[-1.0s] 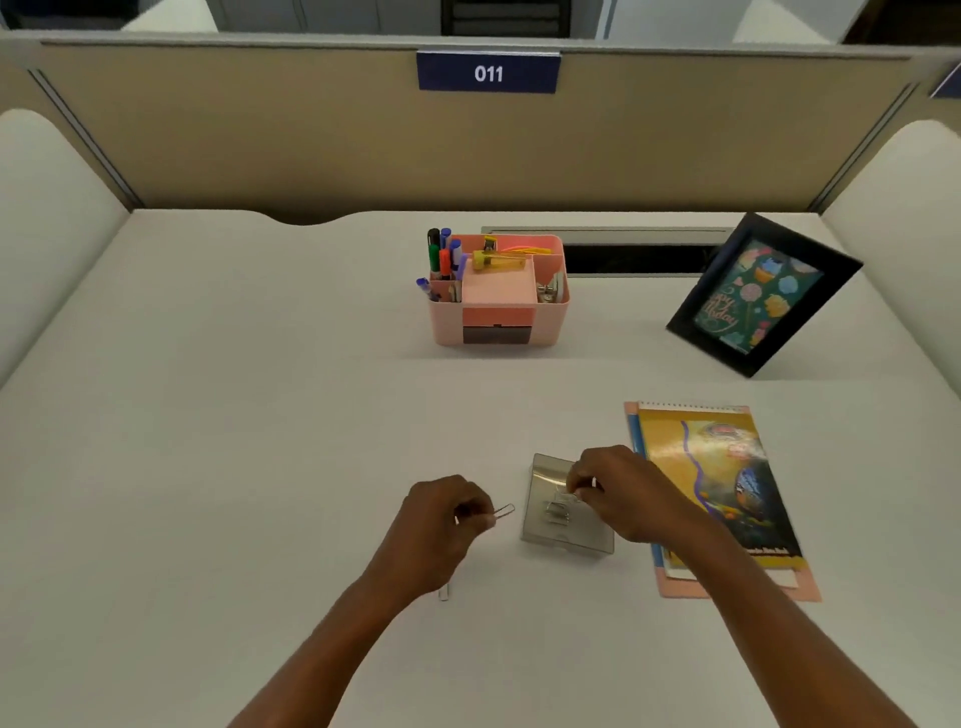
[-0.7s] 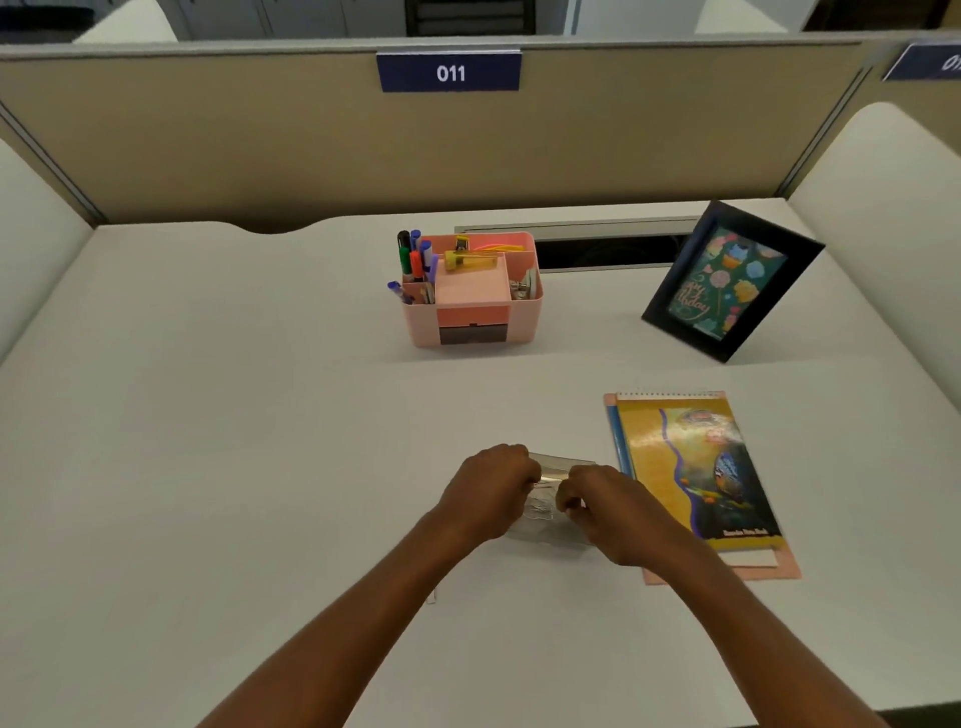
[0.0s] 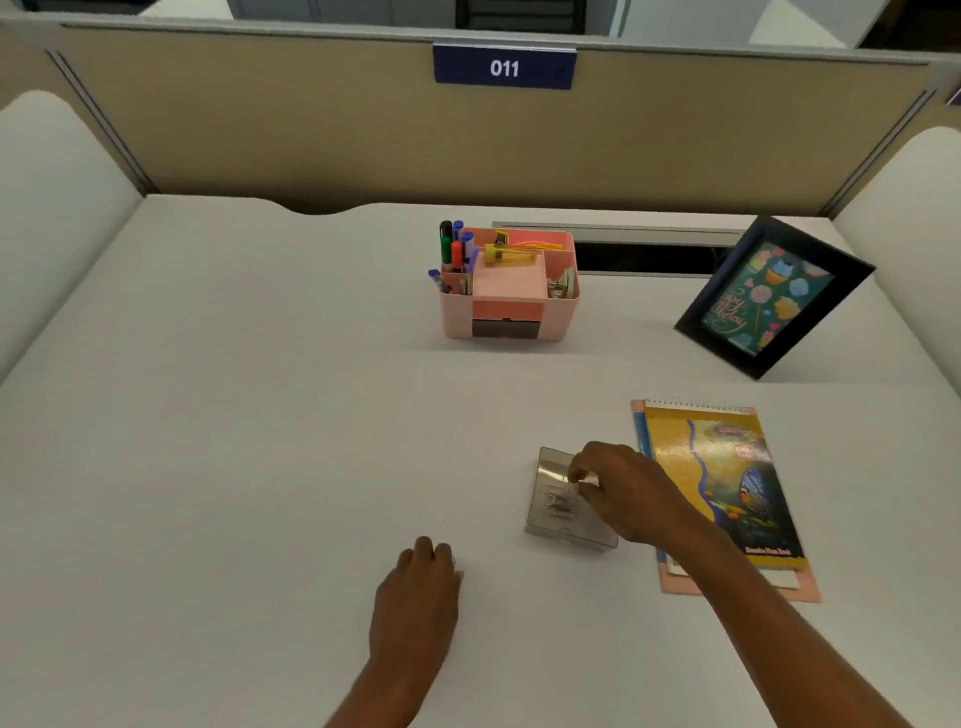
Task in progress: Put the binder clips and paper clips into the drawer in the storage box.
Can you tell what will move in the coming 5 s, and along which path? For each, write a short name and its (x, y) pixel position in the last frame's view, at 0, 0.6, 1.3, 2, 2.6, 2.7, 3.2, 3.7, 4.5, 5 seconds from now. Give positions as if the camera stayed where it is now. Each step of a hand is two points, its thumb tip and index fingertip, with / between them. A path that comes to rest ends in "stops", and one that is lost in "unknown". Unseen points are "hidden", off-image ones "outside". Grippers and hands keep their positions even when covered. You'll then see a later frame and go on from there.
clear plastic drawer: (571, 500) (584, 499) (568, 494) (543, 380) (523, 359) (520, 355) (506, 343) (503, 338) (504, 312) (508, 310)
left hand: (465, 604)/(451, 588) (557, 493)/(555, 499) (535, 497)/(536, 482) (503, 326)/(503, 316) (517, 279)/(530, 271) (511, 283)/(527, 273) (509, 289)/(527, 271) stops
right hand: (576, 476)/(569, 477) (623, 486)/(621, 488) (595, 499)/(599, 513) (577, 400)/(572, 393) (556, 382)/(546, 376) (553, 381)/(542, 373) (530, 368)/(518, 365) (523, 361)/(516, 361) (525, 310)/(515, 317) (539, 327)/(533, 326)

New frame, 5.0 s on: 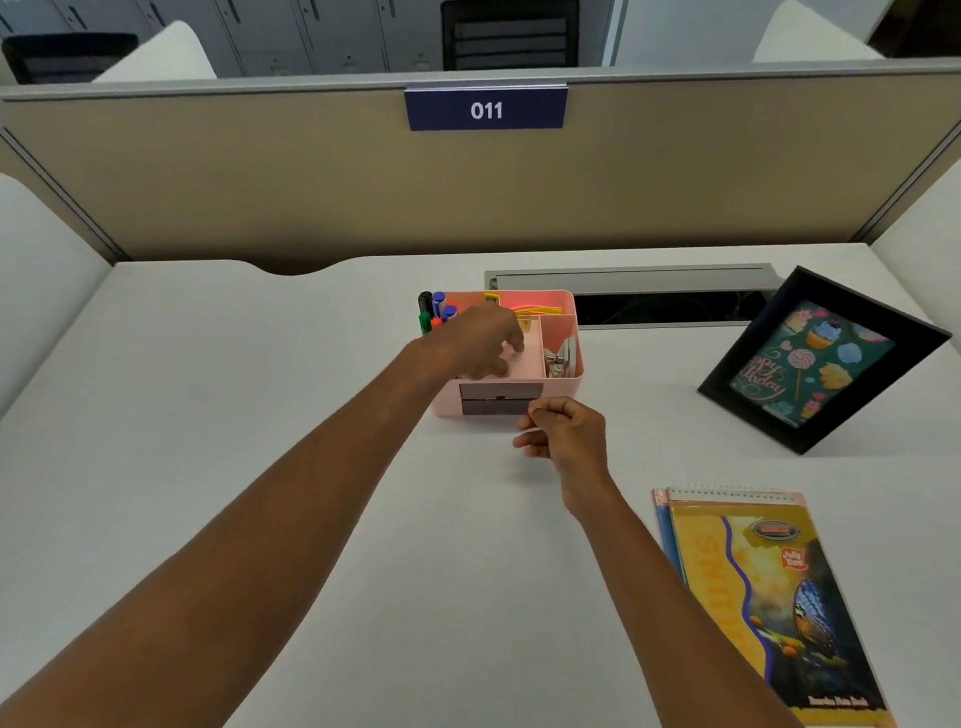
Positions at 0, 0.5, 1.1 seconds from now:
left hand: (510, 365)/(523, 342) (384, 374)/(385, 370) (419, 386)/(422, 391)
right hand: (537, 411)/(530, 409) (607, 364)/(603, 359) (584, 366)/(577, 354)

